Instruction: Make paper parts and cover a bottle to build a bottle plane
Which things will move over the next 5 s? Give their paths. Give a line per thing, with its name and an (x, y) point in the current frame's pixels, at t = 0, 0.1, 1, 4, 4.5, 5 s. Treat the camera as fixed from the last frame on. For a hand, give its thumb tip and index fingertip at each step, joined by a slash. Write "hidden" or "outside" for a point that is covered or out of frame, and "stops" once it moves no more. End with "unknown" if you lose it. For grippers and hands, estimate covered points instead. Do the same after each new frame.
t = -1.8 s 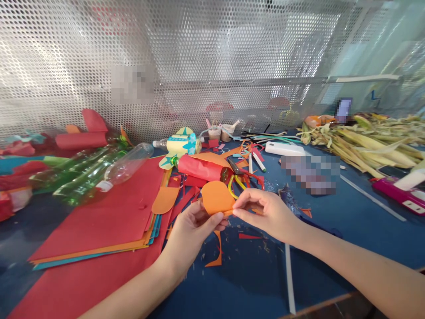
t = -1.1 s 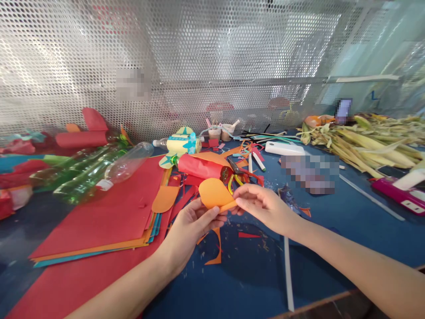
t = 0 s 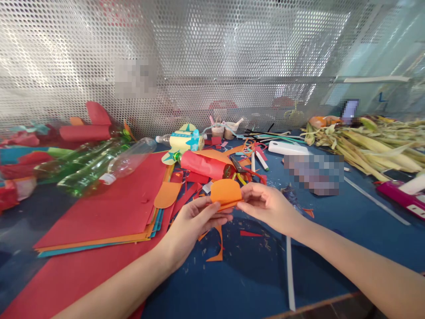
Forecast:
orange paper wing with folded tab: (226, 192) (226, 194) (214, 188) (219, 190) stops
blue hot glue gun: (294, 202) (294, 202) (299, 215) (258, 240) stops
right hand: (238, 205)/(237, 201) (238, 205)/(237, 199) (301, 228)/(300, 211) (256, 253)/(255, 240) unknown

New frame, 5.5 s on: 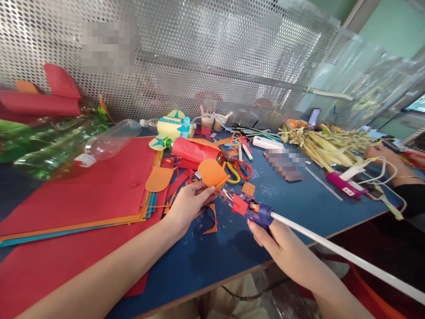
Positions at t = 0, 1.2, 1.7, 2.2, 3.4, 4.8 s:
blue hot glue gun: (251, 210) (280, 188) stops
left hand: (221, 187)/(220, 184) (218, 187)/(218, 183) (217, 186)/(219, 184) (218, 187)/(221, 184) (223, 189)/(223, 183) (216, 179)/(210, 171)
right hand: (252, 225)/(249, 227) (268, 177)/(266, 166) (228, 189)/(225, 180) (227, 187)/(227, 184) (225, 185)/(228, 183) (226, 181)/(227, 177)

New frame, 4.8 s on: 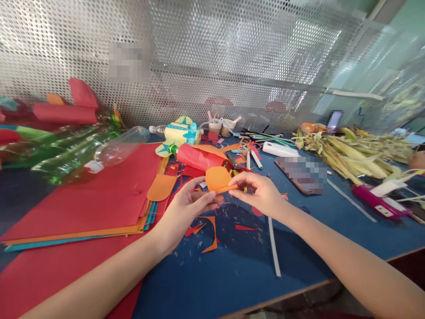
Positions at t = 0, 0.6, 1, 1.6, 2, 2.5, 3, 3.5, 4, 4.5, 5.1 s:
orange paper wing with folded tab: (218, 179) (217, 200) (220, 199) (217, 198) (214, 197) (214, 198) (213, 196) (226, 192) (225, 197) (225, 199) (229, 197)
green bottle wrapped in red paper: (199, 159) (199, 159) (199, 159) (199, 159) (199, 159) (199, 159) (199, 159) (199, 159) (199, 159) (212, 153) (201, 126)
left hand: (219, 191)/(214, 181) (213, 186)/(213, 189) (212, 185)/(210, 183) (214, 190)/(207, 185) (210, 190)/(207, 184) (210, 188)/(209, 184) (208, 184)/(204, 184) (197, 176)/(199, 178) (178, 172)/(182, 162) (196, 164)/(207, 146) (197, 146)/(190, 125)
right hand: (230, 193)/(231, 189) (232, 189)/(230, 181) (232, 185)/(231, 184) (230, 191)/(228, 188) (227, 197)/(227, 190) (229, 193)/(228, 190) (230, 191)/(224, 187) (234, 181)/(233, 180) (229, 186)/(227, 184) (227, 185)/(225, 185) (234, 183)/(230, 181)

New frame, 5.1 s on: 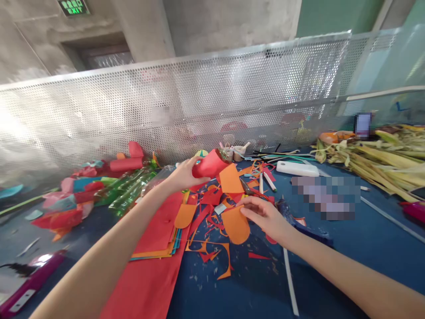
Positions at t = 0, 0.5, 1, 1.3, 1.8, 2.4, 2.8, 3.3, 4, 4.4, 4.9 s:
orange paper wing with folded tab: (236, 224) (244, 238) (245, 245) (240, 254) (235, 265) (230, 266) stops
blue hot glue gun: (297, 224) (297, 224) (297, 224) (297, 224) (297, 224) (297, 224) (301, 230) (299, 228) (263, 300) (249, 298) (259, 294)
green bottle wrapped in red paper: (210, 165) (215, 204) (222, 221) (224, 219) (221, 216) (225, 219) (223, 216) (224, 218) (226, 220) stops
left hand: (209, 180)/(204, 162) (220, 185)/(219, 203) (230, 207)/(224, 208) (228, 209)/(221, 198) (210, 240)/(212, 214) (209, 234)/(213, 212) (209, 232)/(208, 209) (213, 235)/(214, 210) (217, 240)/(215, 209) stops
right hand: (240, 210)/(238, 208) (236, 216)/(237, 211) (233, 227)/(237, 222) (233, 234)/(236, 229) (238, 246)/(237, 242) (259, 207)/(259, 210) (303, 235)/(307, 218) (309, 233)/(305, 225) (255, 314)/(253, 306) (248, 317)/(245, 310) (254, 305)/(253, 309)

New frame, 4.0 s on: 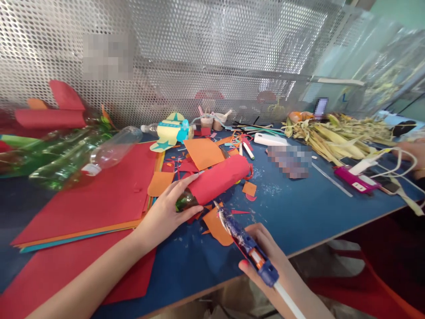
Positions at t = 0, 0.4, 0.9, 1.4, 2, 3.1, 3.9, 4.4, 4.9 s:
orange paper wing with folded tab: (217, 227) (217, 227) (217, 227) (217, 227) (217, 227) (217, 227) (217, 227) (222, 226) (209, 215)
blue hot glue gun: (247, 245) (233, 247) (242, 241) (248, 235) (232, 245) (252, 228) (277, 201) (267, 186) (267, 186)
left hand: (200, 204)/(197, 174) (202, 208)/(200, 175) (202, 206)/(199, 175) (202, 206)/(198, 174) (202, 205)/(198, 175) (203, 206)/(198, 174) (198, 199)/(188, 180) (197, 199)/(190, 179) (196, 200)/(196, 176)
right hand: (239, 257)/(239, 251) (231, 261)/(231, 257) (237, 251)/(237, 254) (240, 243)/(242, 246) (231, 254)/(231, 257) (245, 235)/(247, 240) (283, 212)/(279, 194) (221, 210)/(218, 212) (224, 198)/(218, 199)

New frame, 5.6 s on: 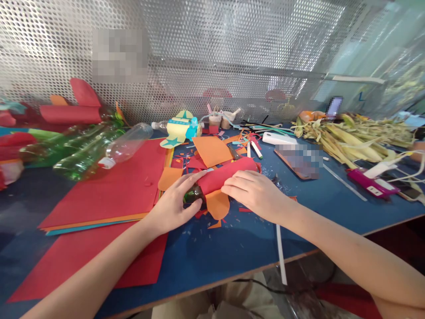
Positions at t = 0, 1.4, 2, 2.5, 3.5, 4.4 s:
orange paper wing with folded tab: (218, 204) (219, 201) (219, 202) (218, 204) (184, 189) (184, 175)
green bottle wrapped in red paper: (222, 178) (219, 176) (219, 176) (222, 177) (220, 194) (219, 201)
left hand: (199, 197)/(207, 171) (209, 191)/(206, 172) (214, 205)/(205, 170) (200, 200)/(199, 167) (191, 177)/(182, 164) (164, 159)/(193, 168)
right hand: (230, 189)/(224, 193) (226, 183)/(228, 187) (228, 185)/(228, 186) (248, 183)/(237, 158) (230, 232)/(233, 184) (229, 249)/(226, 192)

